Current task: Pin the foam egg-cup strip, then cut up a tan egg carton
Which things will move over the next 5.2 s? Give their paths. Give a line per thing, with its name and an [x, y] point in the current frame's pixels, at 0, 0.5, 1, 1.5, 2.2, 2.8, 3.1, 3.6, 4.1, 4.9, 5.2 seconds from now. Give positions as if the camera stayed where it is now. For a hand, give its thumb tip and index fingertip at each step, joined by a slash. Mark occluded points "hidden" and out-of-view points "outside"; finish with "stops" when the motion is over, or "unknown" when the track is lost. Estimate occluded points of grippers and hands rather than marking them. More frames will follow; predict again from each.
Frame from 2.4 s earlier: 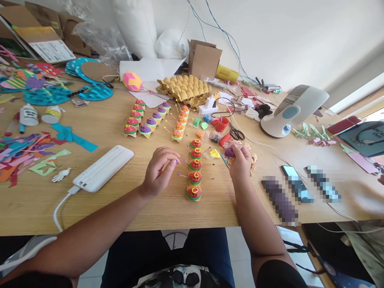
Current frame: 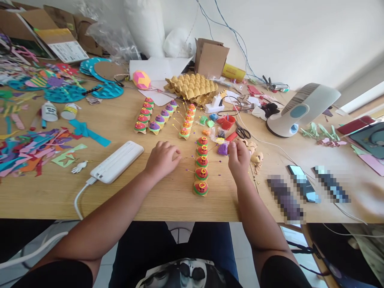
wooden toothpick: hidden hidden hidden [213, 154] [205, 161] [196, 162] [198, 168] [198, 172] stops
left hand: [180, 156]/[179, 154] [178, 158]/[176, 160] [180, 149]/[181, 149] [185, 155]/[187, 155] [184, 157]/[182, 155] [192, 168]/[192, 162] [196, 170]/[197, 165] [196, 174]/[199, 171] [195, 174]/[198, 171] [192, 174]/[198, 175] [191, 173]/[196, 172]
right hand: [232, 143]/[228, 153] [231, 141]/[227, 151] [225, 145]/[221, 152] [217, 152]/[214, 157] [210, 161]/[215, 162] [200, 170]/[194, 167] [199, 172]/[201, 172] [197, 176]/[197, 174] [197, 174]/[197, 177] stops

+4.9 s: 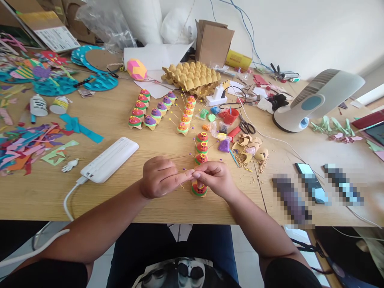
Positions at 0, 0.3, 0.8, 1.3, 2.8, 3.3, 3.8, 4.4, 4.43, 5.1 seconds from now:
wooden toothpick: [193, 174] [193, 174] [198, 162] [198, 160] [196, 160] [193, 165] [196, 171] [198, 165] stops
left hand: [189, 174]/[194, 176] [187, 174]/[192, 173] [189, 169]/[188, 168] [187, 163]/[192, 161] [187, 162]/[193, 160] [190, 165]/[196, 162] [195, 172]/[200, 169] [185, 163]/[191, 160] [186, 163]/[192, 160] [191, 168]/[195, 167]
right hand: [193, 175]/[193, 177] [192, 174]/[193, 178] [200, 164]/[200, 167] [207, 158]/[202, 166] [202, 162]/[196, 158] [196, 171]/[194, 166] [195, 173]/[195, 171] [199, 168]/[202, 167] [199, 168]/[201, 167] [201, 164]/[199, 167]

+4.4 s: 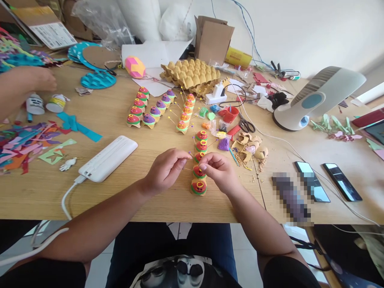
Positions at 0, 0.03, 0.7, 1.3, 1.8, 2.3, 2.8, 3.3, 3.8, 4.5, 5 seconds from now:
wooden toothpick: [197, 164] [197, 164] [197, 163] [197, 163] [195, 164] [195, 166] [196, 165] [196, 164] [193, 167] [229, 190] [213, 186]
left hand: [184, 161]/[190, 159] [185, 162]/[191, 159] [189, 167]/[194, 166] [190, 167]/[195, 167] [190, 167]/[196, 167] [192, 169]/[196, 170] [192, 168]/[196, 169] [191, 167]/[195, 167] [191, 170]/[191, 172] [195, 202]/[196, 189] [194, 195]/[196, 181]
right hand: [198, 166]/[201, 166] [198, 166]/[200, 165] [199, 163]/[198, 166] [202, 160]/[196, 167] [196, 165]/[192, 163] [195, 169]/[194, 168] [196, 166]/[198, 165] [201, 162]/[202, 165] [193, 171]/[194, 171] [227, 190]/[228, 192] [215, 187]/[215, 187]

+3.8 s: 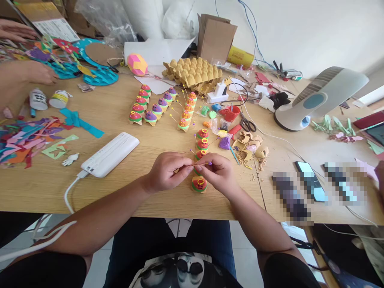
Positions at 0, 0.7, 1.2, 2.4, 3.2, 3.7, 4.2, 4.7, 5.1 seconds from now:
wooden toothpick: [195, 164] [230, 189] [215, 186] [210, 187] stops
left hand: [193, 167]/[193, 169] [197, 198]/[198, 185] [195, 192]/[197, 178] [197, 191]/[199, 177] stops
right hand: [195, 168]/[196, 168] [228, 187]/[229, 189] [216, 184]/[216, 185] [212, 186]/[210, 186] [209, 185]/[210, 187] [210, 187]/[212, 191] stops

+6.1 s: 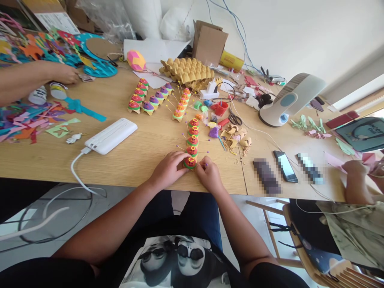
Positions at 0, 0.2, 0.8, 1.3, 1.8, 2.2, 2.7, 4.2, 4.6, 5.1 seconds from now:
wooden toothpick: hidden hidden hidden hidden hidden hidden hidden [220, 125] [211, 127] [199, 135]
left hand: [189, 167]/[192, 157] [189, 167]/[192, 157] [190, 167]/[191, 157] [190, 167]/[191, 156] [190, 166]/[191, 155] [183, 163]/[183, 157] [186, 176]/[188, 175] [168, 127]/[168, 129] [184, 125]/[190, 121] [192, 136]/[197, 135]
right hand: [196, 164]/[201, 168] [195, 164]/[200, 168] [197, 164]/[201, 165] [200, 163]/[202, 165] [211, 155]/[214, 155] [241, 157]/[232, 160] [215, 163]/[196, 156] [222, 122]/[222, 126] [212, 128]/[213, 130] [200, 137]/[201, 138]

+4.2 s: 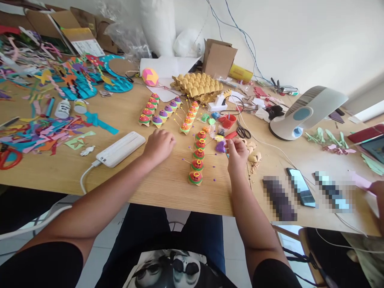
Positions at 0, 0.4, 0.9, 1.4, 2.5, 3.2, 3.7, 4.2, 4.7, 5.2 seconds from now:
wooden toothpick: [227, 142] [217, 145] [204, 153] [204, 154] [202, 157] [202, 157] [201, 158] [202, 158] [192, 148] [177, 165]
tiny purple clay ball: hidden hidden hidden hidden [200, 157] [198, 154] [199, 156] [199, 155] [185, 145] [170, 162]
left hand: [174, 141]/[174, 143] [189, 143]/[195, 139] [197, 153]/[202, 152] [198, 155]/[202, 154] [199, 157]/[201, 155] [196, 152]/[201, 153] [198, 153]/[199, 156] [200, 158]/[201, 156] [189, 147]/[188, 147] [173, 164]/[174, 163]
right hand: [229, 140]/[228, 142] [218, 146]/[219, 147] [205, 155]/[206, 156] [206, 155]/[205, 156] [202, 160]/[201, 163] [201, 159]/[201, 162] [201, 160]/[200, 163] [201, 160]/[200, 162] [219, 148]/[213, 151] [237, 177]/[238, 175]

